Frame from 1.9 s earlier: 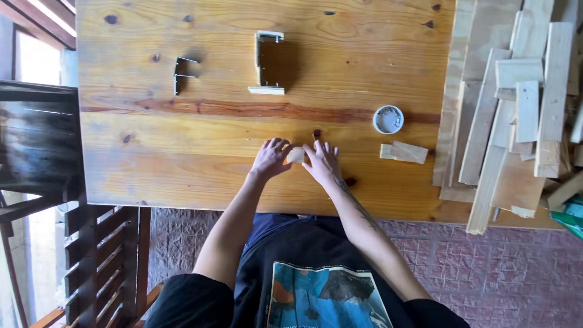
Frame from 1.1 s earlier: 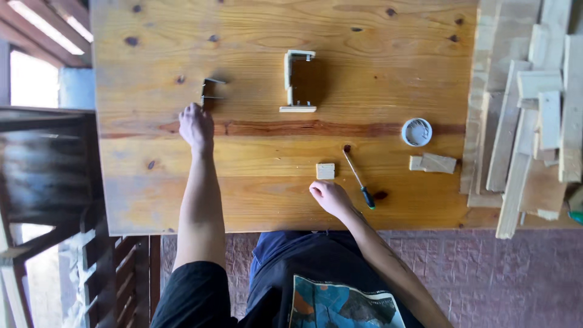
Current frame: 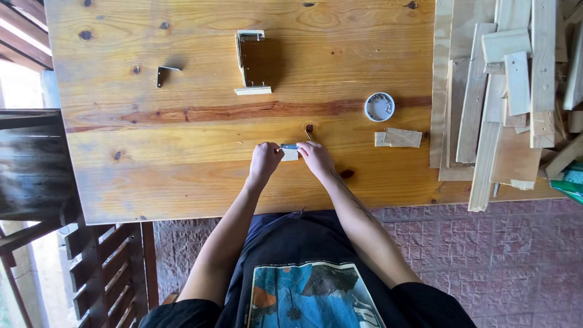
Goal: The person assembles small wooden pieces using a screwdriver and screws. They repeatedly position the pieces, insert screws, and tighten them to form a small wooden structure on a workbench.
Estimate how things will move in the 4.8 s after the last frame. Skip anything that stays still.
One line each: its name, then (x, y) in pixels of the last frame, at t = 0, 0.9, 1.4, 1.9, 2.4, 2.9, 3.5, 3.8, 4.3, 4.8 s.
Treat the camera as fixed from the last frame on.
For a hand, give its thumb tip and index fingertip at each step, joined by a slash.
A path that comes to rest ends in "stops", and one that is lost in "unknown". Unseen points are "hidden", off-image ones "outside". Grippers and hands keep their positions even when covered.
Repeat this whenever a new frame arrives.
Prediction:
left hand: (280, 152)/(278, 151) (287, 157)/(281, 142) (288, 165)/(278, 168) (291, 176)/(290, 155) (294, 175)/(292, 154) (293, 171)/(291, 151) (296, 158)/(294, 161) (292, 163)/(293, 157) (286, 169)/(293, 147) (288, 163)/(294, 148)
right hand: (298, 148)/(296, 146) (296, 146)/(294, 143) (295, 146)/(294, 144) (296, 147)/(296, 145) (296, 146)/(292, 144) (296, 148)/(292, 144) (391, 111)/(390, 111) (389, 108)/(388, 110) (336, 138)/(338, 136) (300, 145)/(298, 143)

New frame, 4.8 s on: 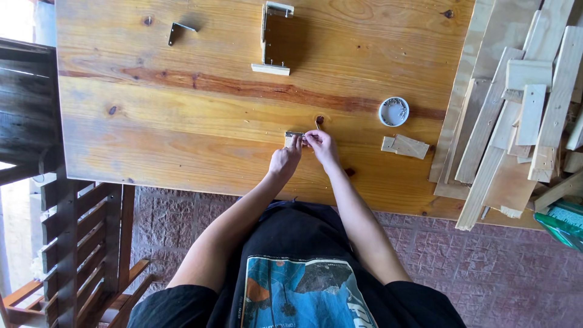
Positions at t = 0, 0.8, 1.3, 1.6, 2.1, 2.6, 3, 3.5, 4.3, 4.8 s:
screwdriver with black and green handle: (319, 128) (319, 128) (319, 128) (319, 128) (319, 128) (319, 128) (333, 157) (313, 211) (271, 223) hidden
left hand: (290, 152)/(299, 137) (290, 155)/(297, 140) (294, 144)/(296, 142) stops
right hand: (306, 135)/(305, 133) (299, 135)/(300, 135) (298, 138)/(299, 137) (299, 138)/(299, 137) (299, 138)/(300, 138) (323, 146)/(327, 140) (324, 167)/(332, 164) (337, 175)/(341, 166) (326, 167)/(325, 159) (313, 156)/(310, 153)

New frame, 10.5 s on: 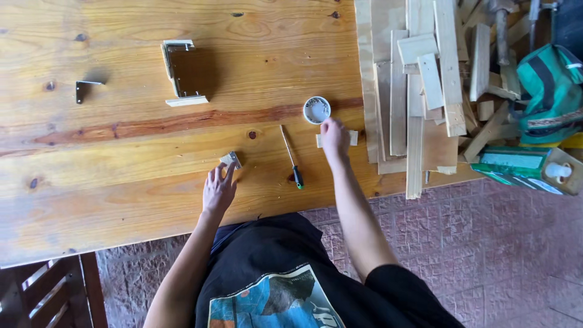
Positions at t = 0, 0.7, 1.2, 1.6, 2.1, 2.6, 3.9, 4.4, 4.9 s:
screwdriver with black and green handle: (292, 159) (292, 159) (292, 159) (292, 159) (292, 159) (292, 159) (292, 159) (293, 161) (277, 168)
left hand: (234, 182)/(234, 164) (233, 182)/(224, 157) (239, 172)/(228, 148) (238, 172)/(230, 150) (235, 174)/(229, 153) (235, 175)/(230, 154) (237, 160)/(236, 155) stops
right hand: (325, 123)/(325, 127) (329, 108)/(328, 108) (325, 111)/(325, 108) (307, 114)/(306, 110) (243, 156)/(242, 154) (237, 160)/(237, 157) (235, 156)/(236, 159) (278, 178)/(298, 169) (276, 179)/(281, 171)

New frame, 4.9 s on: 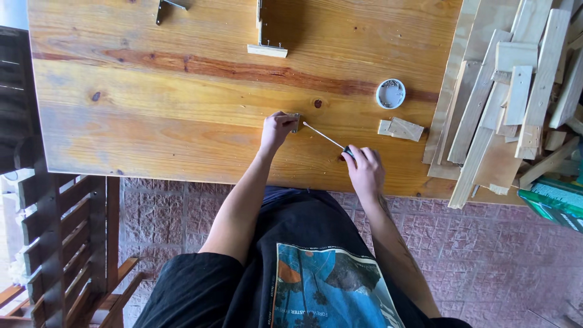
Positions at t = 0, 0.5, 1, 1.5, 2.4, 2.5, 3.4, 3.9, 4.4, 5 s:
screwdriver with black and green handle: (335, 143) (326, 136) (317, 127) (314, 122) (309, 123) (309, 122) (309, 123) (310, 123) (309, 129) (310, 129)
right hand: (342, 154)/(349, 147) (332, 145)/(337, 137) (321, 133)/(319, 130) (317, 125)/(319, 126) (313, 125)/(312, 127) (317, 128)/(319, 129) (315, 131)/(309, 126) (316, 129)/(314, 124) (312, 138)/(312, 134) (309, 135)/(315, 127)

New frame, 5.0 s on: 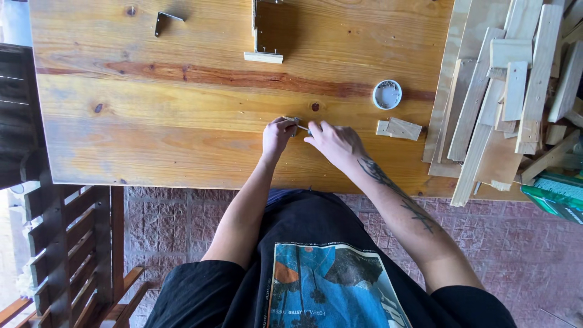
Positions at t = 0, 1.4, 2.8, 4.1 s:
small square wooden block: (291, 127) (291, 128) (236, 122) (243, 115)
metal L-bracket: (295, 127) (294, 131) (239, 129) (259, 119)
screwdriver with black and green handle: (309, 131) (350, 147) (357, 146) (357, 146)
flat rectangular wooden piece: (404, 128) (404, 128) (294, 113) (295, 114)
left hand: (296, 128)/(296, 125) (295, 133)/(293, 119) (277, 133)/(279, 104) (251, 127)/(244, 118)
right hand: (308, 137)/(314, 129) (361, 160)/(370, 158) (304, 126)/(303, 106) (270, 117)/(269, 116)

